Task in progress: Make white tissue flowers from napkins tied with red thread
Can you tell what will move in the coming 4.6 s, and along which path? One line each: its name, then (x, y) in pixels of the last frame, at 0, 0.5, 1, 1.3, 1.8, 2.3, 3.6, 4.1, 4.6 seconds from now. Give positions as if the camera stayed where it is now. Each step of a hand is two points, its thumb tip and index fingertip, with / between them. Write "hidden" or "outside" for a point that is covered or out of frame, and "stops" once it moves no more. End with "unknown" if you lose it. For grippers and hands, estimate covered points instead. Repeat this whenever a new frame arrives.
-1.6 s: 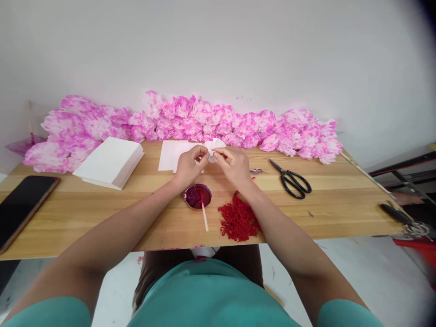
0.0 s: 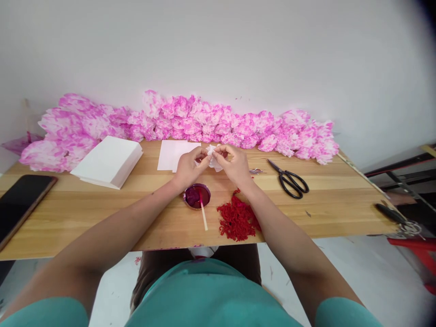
white tissue flower: (213, 157) (212, 154) (211, 152) (212, 150) (208, 146) stops
left hand: (211, 156)/(209, 159) (207, 151)/(205, 156) (211, 155)/(205, 165) (209, 151)/(208, 161) (205, 146)/(207, 156) (208, 154)/(209, 157) (210, 157)/(205, 159) (210, 152)/(208, 161) (208, 154)/(207, 161)
right hand: (214, 154)/(214, 154) (219, 147)/(218, 149) (214, 154)/(216, 156) (223, 144)/(222, 149) (216, 151)/(217, 159) (217, 152)/(215, 153) (217, 151)/(216, 155) (217, 152)/(217, 156) (224, 145)/(222, 147)

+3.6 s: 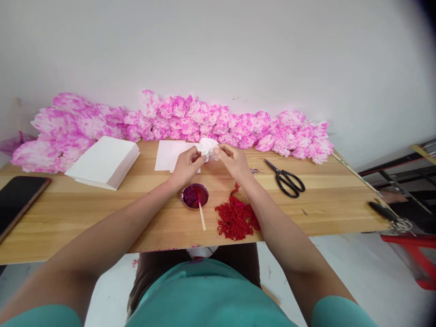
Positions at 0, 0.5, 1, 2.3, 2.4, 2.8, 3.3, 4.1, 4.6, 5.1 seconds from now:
white tissue flower: (207, 149) (208, 149) (208, 147) (210, 154) (210, 154) (212, 158) (210, 150) (207, 147) stops
left hand: (208, 157)/(203, 159) (208, 152)/(206, 161) (206, 154)/(205, 161) (210, 155)/(205, 166) (209, 154)/(206, 165) (211, 160)/(204, 170) (208, 151)/(204, 162) (208, 151)/(208, 158) stops
right hand: (215, 151)/(213, 155) (215, 152)/(215, 156) (222, 145)/(220, 147) (212, 153)/(213, 157) (215, 151)/(214, 155) (212, 153)/(213, 156) (227, 140)/(218, 144) (222, 145)/(218, 148) (214, 153)/(215, 144) (228, 140)/(227, 136)

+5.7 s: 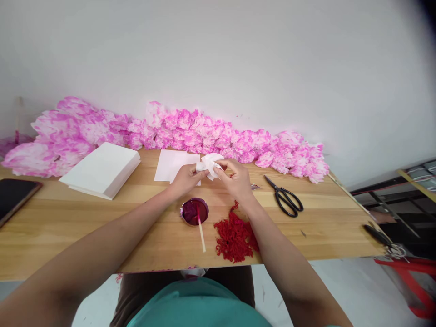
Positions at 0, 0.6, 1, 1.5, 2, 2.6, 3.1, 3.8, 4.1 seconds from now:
white tissue flower: (210, 165) (210, 161) (217, 166) (230, 162) (219, 168) (212, 165) (209, 161) stops
left hand: (213, 171)/(210, 176) (210, 169)/(208, 173) (210, 172)/(208, 176) (207, 168)/(207, 175) (206, 162)/(207, 175) (209, 167)/(206, 175) (208, 168)/(205, 172) stops
right hand: (216, 168)/(213, 165) (213, 172)/(214, 164) (220, 163)/(221, 168) (229, 159)/(221, 156) (223, 162)/(224, 170) (229, 159)/(226, 159) (222, 164)/(218, 162) (215, 169)/(213, 171) (223, 163)/(222, 166)

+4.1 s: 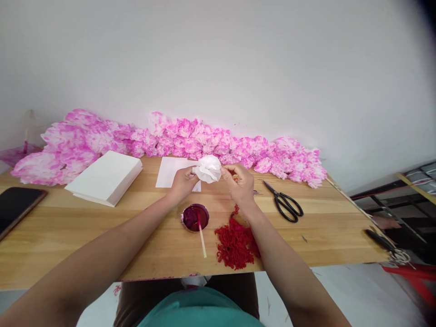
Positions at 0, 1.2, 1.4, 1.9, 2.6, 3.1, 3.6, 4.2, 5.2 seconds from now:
white tissue flower: (208, 169) (206, 168) (206, 167) (207, 166) (211, 175) (210, 175) (209, 175) (210, 180) (211, 180)
right hand: (222, 169)/(221, 173) (262, 264)/(257, 272) (229, 177)/(230, 189) (216, 170)/(211, 170) (213, 174)/(218, 179) (216, 171)/(216, 180) (217, 171)/(215, 183) (214, 178)/(209, 178) (215, 177)/(211, 179)

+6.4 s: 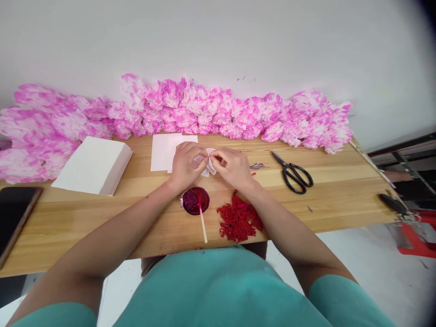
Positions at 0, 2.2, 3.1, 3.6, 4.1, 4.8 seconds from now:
left hand: (208, 157)/(207, 158) (208, 156)/(208, 158) (213, 161)/(213, 161) (212, 161)/(213, 162) (216, 163)/(218, 163) (211, 160)/(211, 162)

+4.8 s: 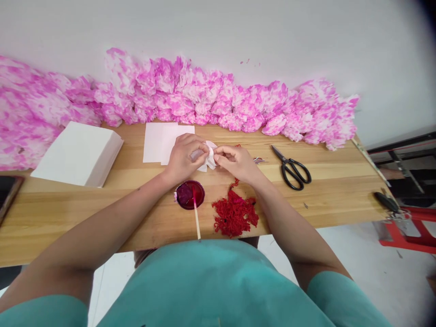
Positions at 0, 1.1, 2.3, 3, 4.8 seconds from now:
white tissue flower: (209, 154) (209, 153) (211, 149) (210, 145) (209, 142)
right hand: (214, 158)/(210, 159) (215, 153)/(209, 156) (214, 152)/(208, 150) (213, 152)/(208, 148) (214, 150)/(215, 154)

